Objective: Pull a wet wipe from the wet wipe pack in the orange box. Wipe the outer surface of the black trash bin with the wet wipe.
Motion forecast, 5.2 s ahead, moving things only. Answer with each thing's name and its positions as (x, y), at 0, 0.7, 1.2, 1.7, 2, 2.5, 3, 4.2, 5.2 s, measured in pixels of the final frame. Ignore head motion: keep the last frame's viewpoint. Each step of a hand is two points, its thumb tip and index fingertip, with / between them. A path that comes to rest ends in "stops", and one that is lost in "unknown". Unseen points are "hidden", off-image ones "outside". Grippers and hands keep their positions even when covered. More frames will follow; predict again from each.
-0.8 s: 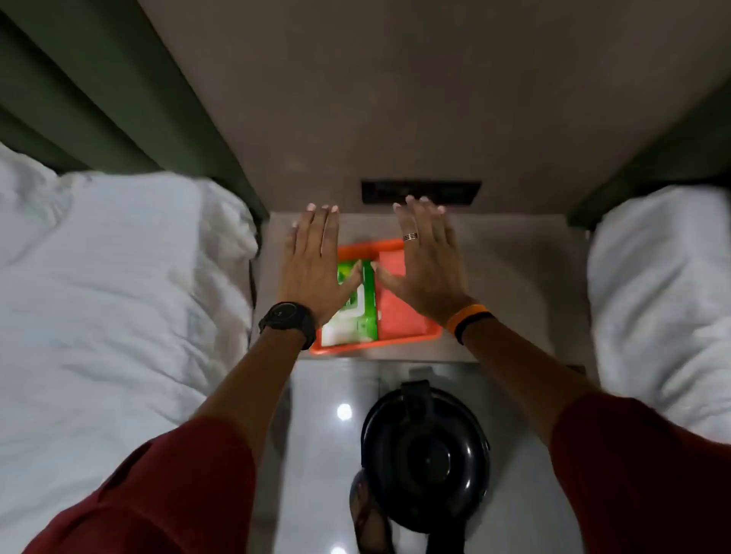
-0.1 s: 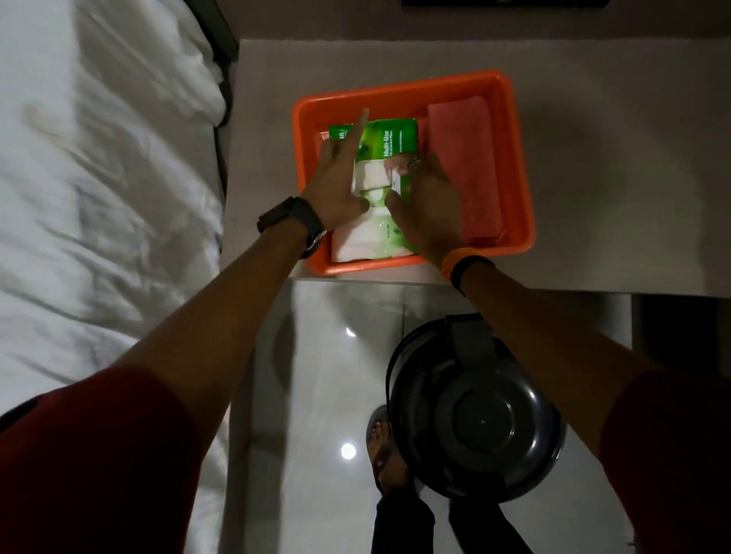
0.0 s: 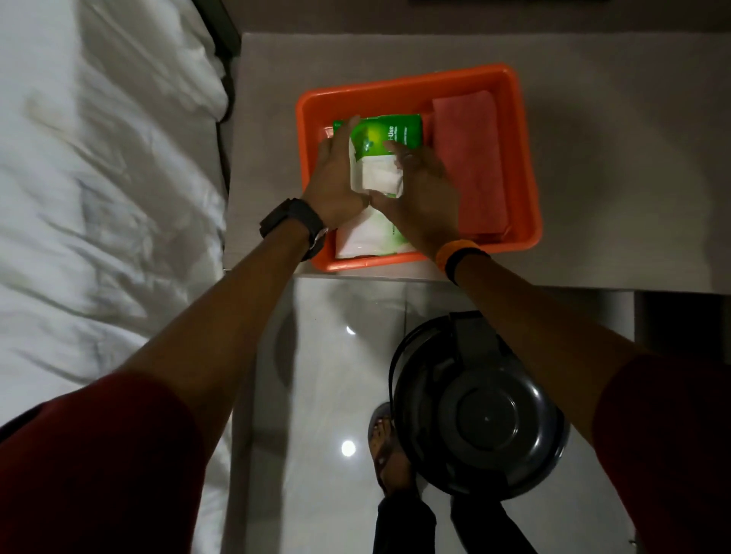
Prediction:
green wet wipe pack: (378, 185) (377, 181) (361, 180) stops
white wet wipe: (382, 175) (461, 207) (560, 334) (631, 442) (650, 442) (603, 425) (537, 399) (473, 412) (512, 394)
black lidded trash bin: (479, 408) (479, 408) (479, 408) (479, 408) (479, 408) (469, 403) (484, 429) (440, 422) (471, 440)
left hand: (368, 199)/(351, 119) (385, 227)/(387, 209) (549, 331)/(541, 319) (626, 431)/(626, 418) (637, 404)/(638, 397) (550, 479)/(544, 451) (513, 484)/(504, 466) (425, 493)/(431, 480) (485, 494)/(475, 475)
right hand: (370, 195)/(392, 148) (487, 211)/(490, 208) (594, 343)/(596, 332) (660, 453)/(650, 432) (663, 440)/(655, 428) (595, 436)/(582, 429) (535, 411)/(531, 389) (476, 442)/(466, 407) (511, 406)/(501, 382)

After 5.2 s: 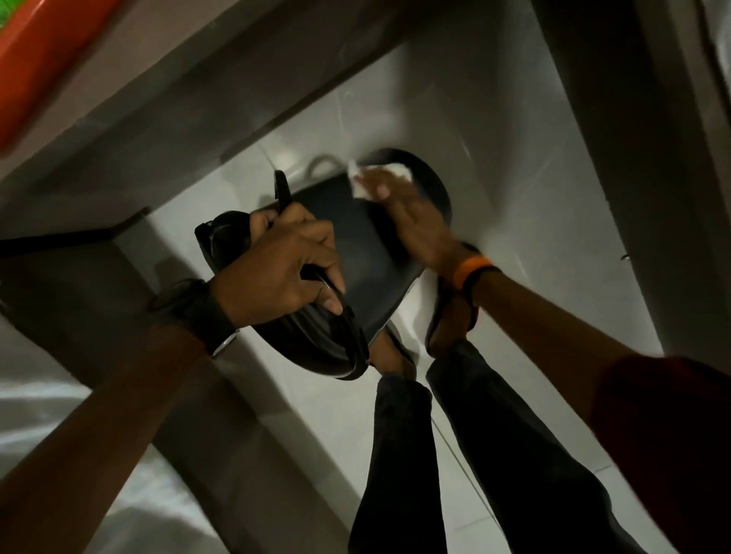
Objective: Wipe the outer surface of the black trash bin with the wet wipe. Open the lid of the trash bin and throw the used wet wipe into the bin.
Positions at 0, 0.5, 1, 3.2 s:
white wet wipe: (378, 180) (403, 178) (438, 170) (321, 255)
black lidded trash bin: (337, 260) (340, 257) (344, 245) (349, 232)
left hand: (350, 306)/(343, 293) (355, 290)/(344, 280) (351, 246)/(344, 241) outside/(97, 19)
right hand: (380, 194)/(365, 176) (410, 196)/(400, 172) (432, 183)/(435, 164) (423, 255)/(408, 250)

